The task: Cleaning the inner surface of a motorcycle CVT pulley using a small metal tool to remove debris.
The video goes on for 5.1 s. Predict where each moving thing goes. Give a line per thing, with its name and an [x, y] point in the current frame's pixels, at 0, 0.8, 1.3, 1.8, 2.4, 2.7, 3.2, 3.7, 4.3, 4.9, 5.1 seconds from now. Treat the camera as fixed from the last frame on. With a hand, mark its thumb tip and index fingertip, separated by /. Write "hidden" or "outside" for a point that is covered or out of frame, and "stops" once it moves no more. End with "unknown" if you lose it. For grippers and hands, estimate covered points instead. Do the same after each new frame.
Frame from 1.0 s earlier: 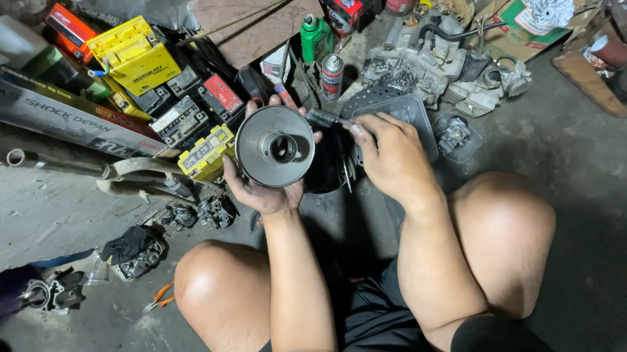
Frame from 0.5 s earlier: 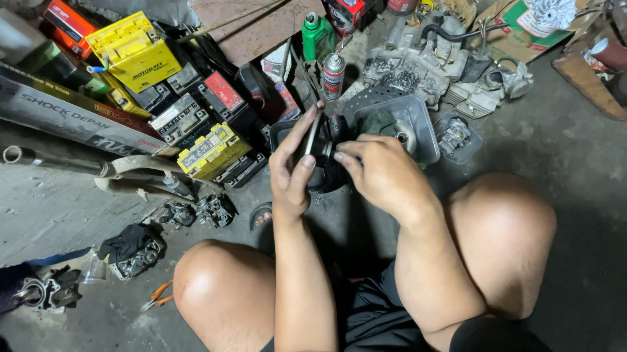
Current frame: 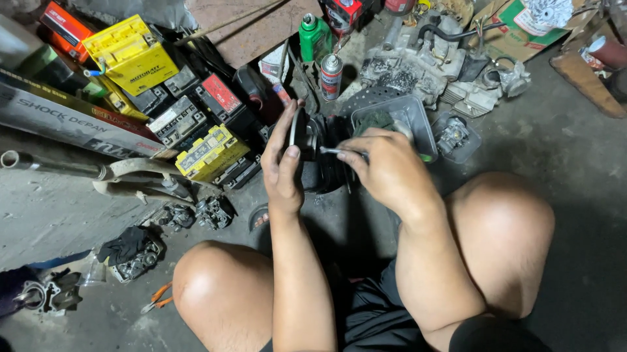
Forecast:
round metal CVT pulley: [300, 140] [295, 142] [291, 143] [312, 131] [294, 140] [280, 147] [286, 145] [299, 144] [310, 147] [311, 140] [311, 137]
small cleaning brush: [336, 152] [338, 145] [331, 135] [347, 119] [325, 112] [346, 119] [335, 149] [332, 144] [342, 148] [350, 147] [352, 140]
left hand: [297, 150]/[292, 106] [287, 137]/[285, 103] [246, 138]/[259, 106] [268, 122]/[283, 105] [252, 143]/[301, 116] [229, 151]/[300, 108] [238, 148]/[303, 109] [256, 133]/[315, 118] [294, 141]/[310, 109] [330, 141]/[281, 100] [339, 144]/[278, 101]
right hand: [346, 155]/[341, 148] [347, 153]/[346, 143] [327, 146]/[331, 148] [340, 125]/[346, 129] [344, 128]/[327, 120] [363, 133]/[363, 120] [354, 156]/[352, 147] [342, 149]/[339, 141] [353, 153]/[351, 146] [354, 153]/[349, 143] [358, 150]/[353, 139]

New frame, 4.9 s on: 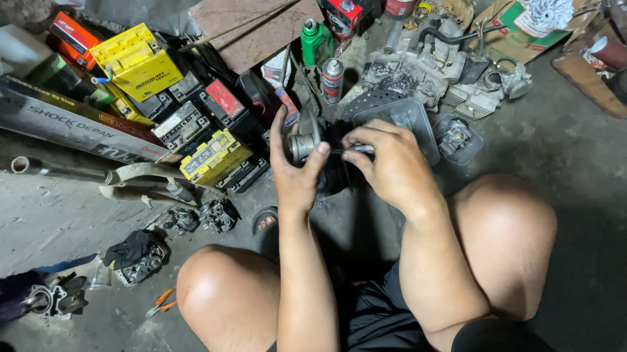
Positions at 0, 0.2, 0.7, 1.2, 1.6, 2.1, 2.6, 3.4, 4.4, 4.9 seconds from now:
round metal CVT pulley: [310, 143] [310, 140] [312, 140] [314, 144] [316, 150] [314, 153] [320, 156] [309, 152] [277, 150] [301, 136]
small cleaning brush: [348, 150] [350, 143] [351, 147] [358, 147] [355, 151] [350, 151] [357, 152] [342, 147] [326, 134] [345, 130]
left hand: [328, 144]/[280, 104] [337, 146]/[277, 105] [341, 153]/[267, 105] [350, 163]/[269, 101] [352, 175]/[268, 103] [349, 183]/[268, 106] [359, 188]/[279, 104] [337, 179]/[266, 104] [224, 150]/[260, 114] [246, 132]/[294, 122]
right hand: [352, 155]/[348, 145] [356, 152]/[351, 141] [362, 157]/[343, 144] [363, 150]/[347, 142] [363, 153]/[351, 151] [365, 150]/[355, 150] [364, 157]/[352, 159] [346, 152]/[338, 146] [315, 153]/[317, 163] [335, 135]/[337, 132]

